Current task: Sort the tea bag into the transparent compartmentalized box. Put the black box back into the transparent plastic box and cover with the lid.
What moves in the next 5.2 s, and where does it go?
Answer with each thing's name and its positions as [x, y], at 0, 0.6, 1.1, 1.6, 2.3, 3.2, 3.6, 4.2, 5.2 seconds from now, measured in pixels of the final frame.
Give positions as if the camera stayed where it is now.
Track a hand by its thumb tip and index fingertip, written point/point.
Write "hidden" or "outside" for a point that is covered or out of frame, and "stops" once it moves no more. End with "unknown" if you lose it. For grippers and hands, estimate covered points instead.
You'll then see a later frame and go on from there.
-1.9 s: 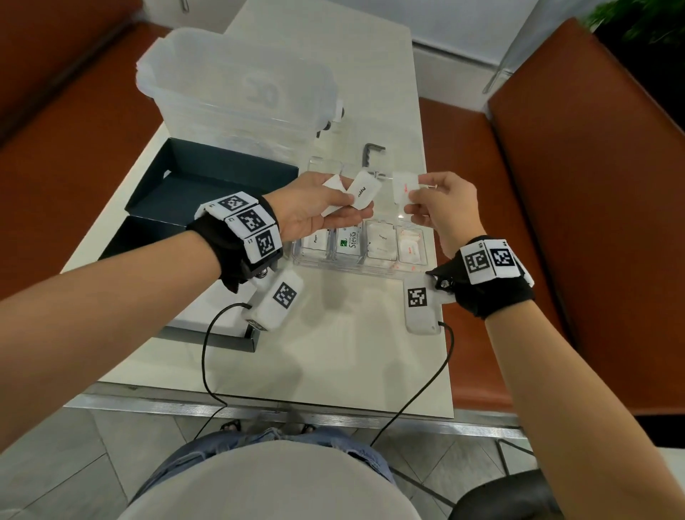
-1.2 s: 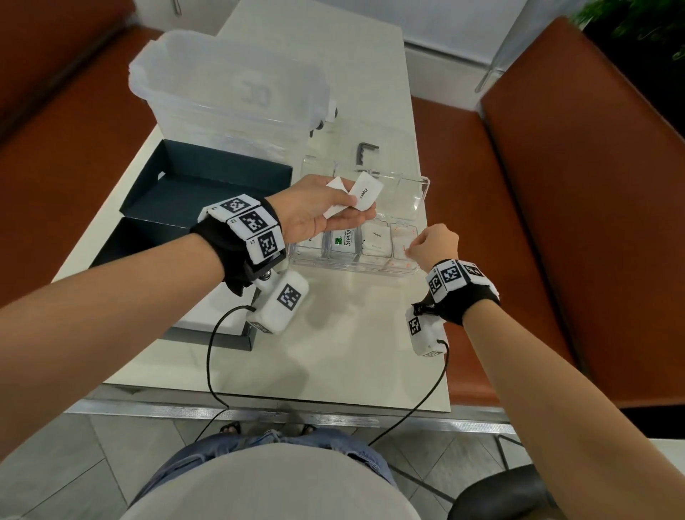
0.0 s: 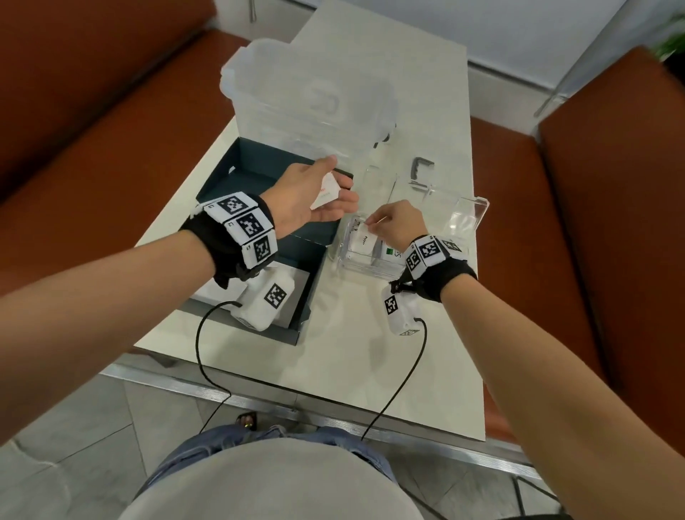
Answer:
white tea bag with red print: [326, 191] [341, 200] [378, 194] [410, 203] [468, 250] [458, 258] stops
black cardboard box: [276, 238] [276, 238] [276, 238] [276, 238] [276, 238] [276, 238] [258, 236] [212, 241] [192, 266]
left hand: [334, 156]/[350, 184] [341, 194]/[356, 189] [385, 178]/[397, 180] [410, 176]/[437, 182] [457, 222]/[460, 221] [404, 211]/[409, 207] [250, 195]/[249, 173] [185, 229]/[177, 199] [163, 170]/[177, 174]
right hand: [371, 226]/[368, 225] [372, 229]/[367, 228] [389, 190]/[387, 193] [419, 203]/[415, 202] [474, 246]/[478, 243] [458, 230]/[446, 226] [313, 238]/[329, 230] [312, 261]/[321, 233] [322, 239]/[313, 222]

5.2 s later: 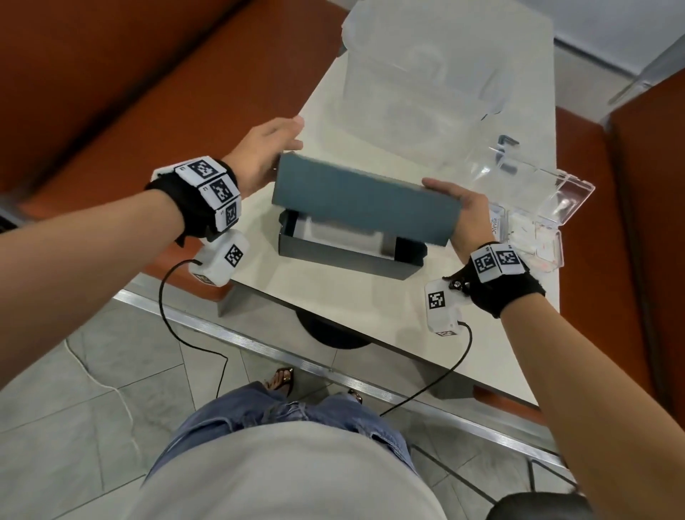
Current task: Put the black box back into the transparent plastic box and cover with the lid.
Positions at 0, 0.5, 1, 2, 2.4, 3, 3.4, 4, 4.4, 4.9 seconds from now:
black cardboard box: [359, 214] [352, 216] [464, 27] [445, 28] [422, 57] [423, 67] stops
transparent lid with grey handle: [510, 152] [510, 152] [510, 152] [510, 152] [510, 152] [510, 152] [510, 152] [514, 162] [565, 164] [676, 42]
left hand: [303, 121]/[307, 127] [324, 175]/[317, 191] outside [356, 20]/[348, 19] [350, 32]/[347, 18] [360, 20]/[353, 13] [515, 51]/[513, 40] [560, 97]/[560, 89] [582, 76]/[595, 63] outside
right hand: [431, 206]/[423, 188] [404, 208]/[411, 225] [527, 55]/[543, 17] [478, 6]/[513, 13] [460, 61]/[476, 69] [488, 61]/[484, 64] [634, 110]/[621, 107] [558, 207]/[554, 207] [636, 184]/[633, 180] outside

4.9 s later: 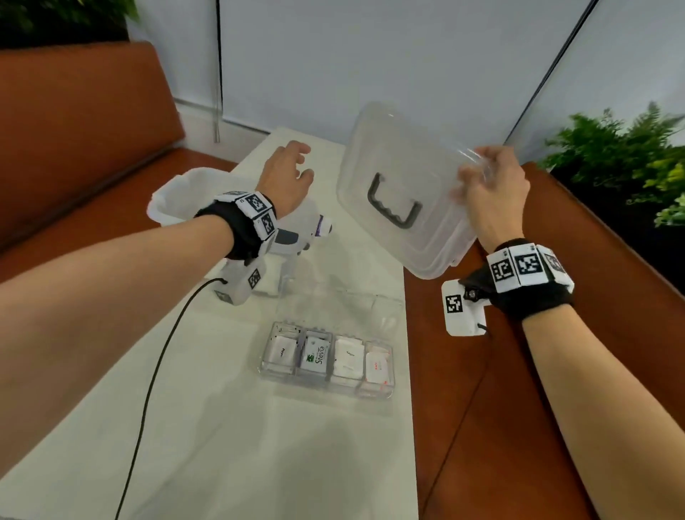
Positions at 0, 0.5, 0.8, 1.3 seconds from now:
transparent lid with grey handle: [407, 193] [290, 161] [231, 162] [228, 200]
left hand: [311, 171]/[309, 152] [211, 151]/[215, 160] [161, 166]/[157, 173] [163, 193]/[152, 201]
right hand: [467, 168]/[478, 150] [377, 121]/[387, 119] [288, 191]/[299, 196] [301, 224]/[305, 231]

